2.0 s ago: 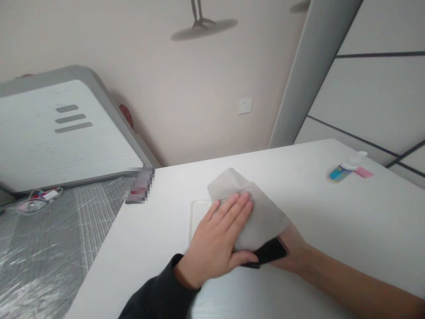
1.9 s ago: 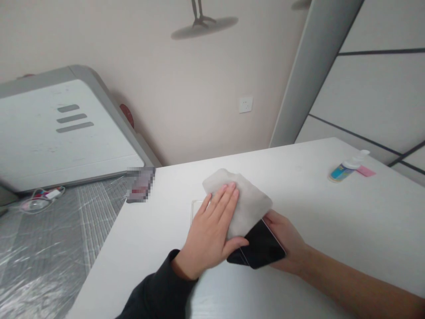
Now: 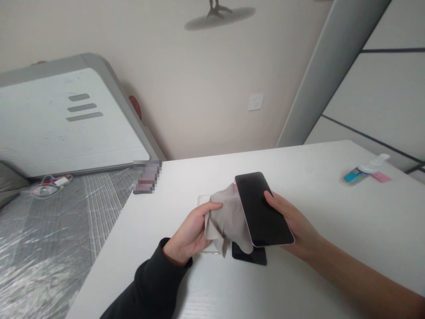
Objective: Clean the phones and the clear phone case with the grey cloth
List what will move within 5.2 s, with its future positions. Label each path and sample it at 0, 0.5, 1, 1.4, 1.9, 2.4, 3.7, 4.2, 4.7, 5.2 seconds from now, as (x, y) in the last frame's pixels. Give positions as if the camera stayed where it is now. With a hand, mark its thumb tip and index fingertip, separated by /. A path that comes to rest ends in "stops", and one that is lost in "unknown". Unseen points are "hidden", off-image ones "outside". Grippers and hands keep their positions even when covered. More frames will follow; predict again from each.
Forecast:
grey cleaning cloth: (226, 219) (228, 219) (228, 211) (239, 222) (227, 209) (217, 207) (218, 213) (219, 208) (226, 204) (225, 206)
pink-backed smartphone: (263, 208) (258, 212) (255, 216) (263, 203) (253, 219) (251, 231) (254, 235) (252, 244) stops
left hand: (224, 206)/(235, 200) (225, 208)/(250, 207) (235, 219)/(255, 227) (242, 232)/(257, 231) (235, 224)/(247, 215) (216, 206)/(227, 221) (214, 202)/(227, 229) (216, 205)/(226, 238) (219, 205)/(225, 239) (219, 206)/(224, 240)
right hand: (258, 191)/(244, 189) (252, 201)/(249, 188) (253, 209)/(244, 200) (267, 188)/(255, 188) (261, 198)/(241, 201) (253, 197)/(225, 211) (253, 197)/(226, 219) (251, 203)/(222, 229) (249, 208)/(223, 237) (252, 205)/(223, 228)

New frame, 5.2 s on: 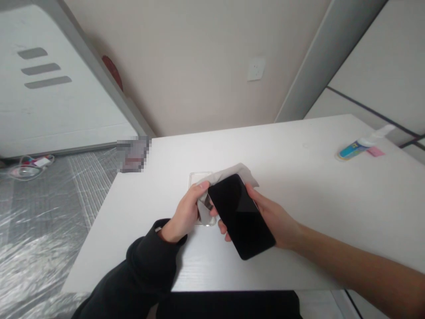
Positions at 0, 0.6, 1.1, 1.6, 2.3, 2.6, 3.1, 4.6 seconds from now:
grey cleaning cloth: (215, 180) (210, 186) (220, 190) (221, 188) (234, 229) (230, 225) (233, 211) (206, 180)
pink-backed smartphone: (240, 215) (247, 194) (251, 183) (250, 183) (254, 188) (251, 188) (258, 187) (257, 191)
left hand: (209, 179)/(214, 213) (203, 175)/(217, 183) (216, 186)/(232, 185) (216, 195)/(228, 199) (235, 202)/(258, 212) (233, 199)/(255, 204) (227, 196)/(251, 196) (195, 177)/(212, 160)
right hand: (243, 178)/(213, 201) (253, 164)/(225, 181) (262, 156)/(233, 169) (258, 160)/(235, 168) (266, 159)/(242, 167) (259, 161)/(245, 174) (245, 164)/(247, 163) (257, 157)/(233, 168)

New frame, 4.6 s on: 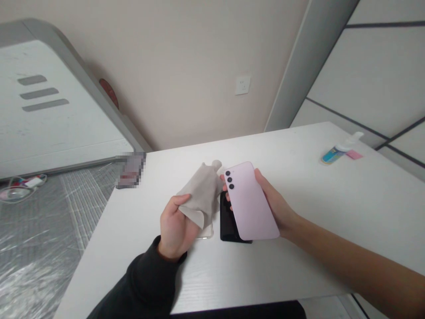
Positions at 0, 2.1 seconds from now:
grey cleaning cloth: (201, 194) (237, 248)
left hand: (191, 191)/(206, 174) (223, 223)/(232, 225)
right hand: (248, 168)/(226, 181) (246, 172)/(237, 175)

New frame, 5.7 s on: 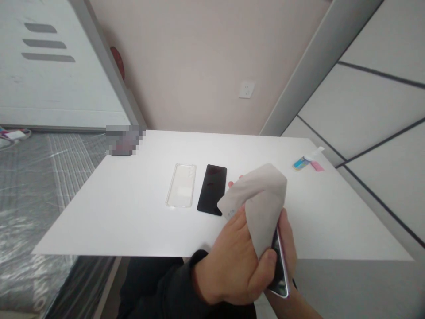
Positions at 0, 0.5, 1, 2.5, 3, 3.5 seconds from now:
grey cleaning cloth: (260, 199) (260, 203) (252, 203) hidden hidden (152, 224)
pink-backed smartphone: hidden hidden (279, 219) (246, 192) (237, 192) (236, 193)
left hand: (282, 263)/(291, 214) (290, 267)/(305, 224) (272, 248)/(284, 198) unknown

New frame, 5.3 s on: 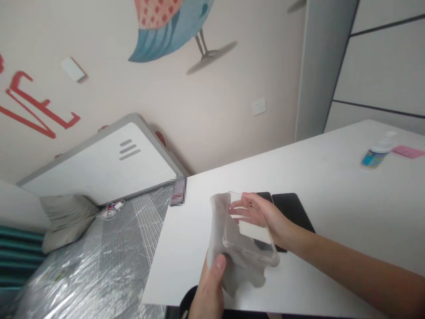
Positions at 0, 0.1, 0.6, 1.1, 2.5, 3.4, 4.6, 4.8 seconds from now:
grey cleaning cloth: (229, 246) (215, 236) (203, 231) (223, 212) (240, 199) (250, 217) (245, 216) (244, 210)
clear phone case: (249, 227) (258, 224) (257, 224) (261, 231) (240, 199) (250, 218) (247, 212) (252, 206)
left hand: (209, 257)/(210, 241) (201, 254)/(201, 239) (192, 223)/(195, 217) (234, 231)/(240, 220) (234, 193)/(233, 188) (222, 192)/(260, 201) (215, 194)/(253, 195) (215, 191)/(250, 190)
right hand: (239, 194)/(239, 204) (245, 190)/(238, 197) (250, 183)/(245, 193) (253, 184)/(241, 203) (249, 203)/(247, 171) (260, 242)/(244, 194) (257, 227)/(251, 192) (260, 218)/(250, 190)

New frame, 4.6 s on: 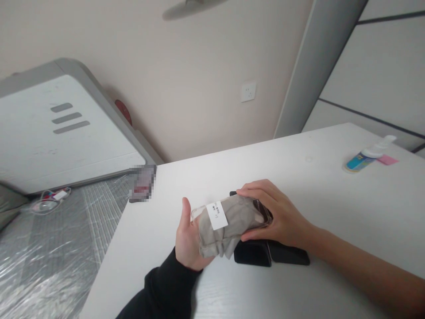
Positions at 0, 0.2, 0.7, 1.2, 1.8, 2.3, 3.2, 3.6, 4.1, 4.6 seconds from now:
grey cleaning cloth: (226, 226) (226, 219) (216, 216) (229, 235) (226, 223) (224, 224) (235, 233) (236, 232) (235, 234) (229, 229)
clear phone case: (230, 222) (236, 212) (240, 203) (232, 229) (241, 209) (240, 217) (234, 232) (234, 231) (234, 233) (235, 221)
left hand: (190, 195)/(238, 198) (190, 192)/(236, 192) (187, 188)/(225, 189) (192, 195)/(249, 210) (185, 194)/(237, 202) (184, 192)/(229, 196) (212, 242)/(245, 213) (215, 230)/(240, 220) (214, 237)/(243, 217) (212, 209)/(227, 211)
right hand: (241, 240)/(236, 195) (245, 228)/(236, 192) (247, 221)/(238, 188) (246, 250)/(229, 211) (250, 227)/(237, 190) (251, 235)/(235, 198) (245, 256)/(243, 195) (246, 253)/(244, 197) (246, 254)/(242, 201) (245, 238)/(237, 195)

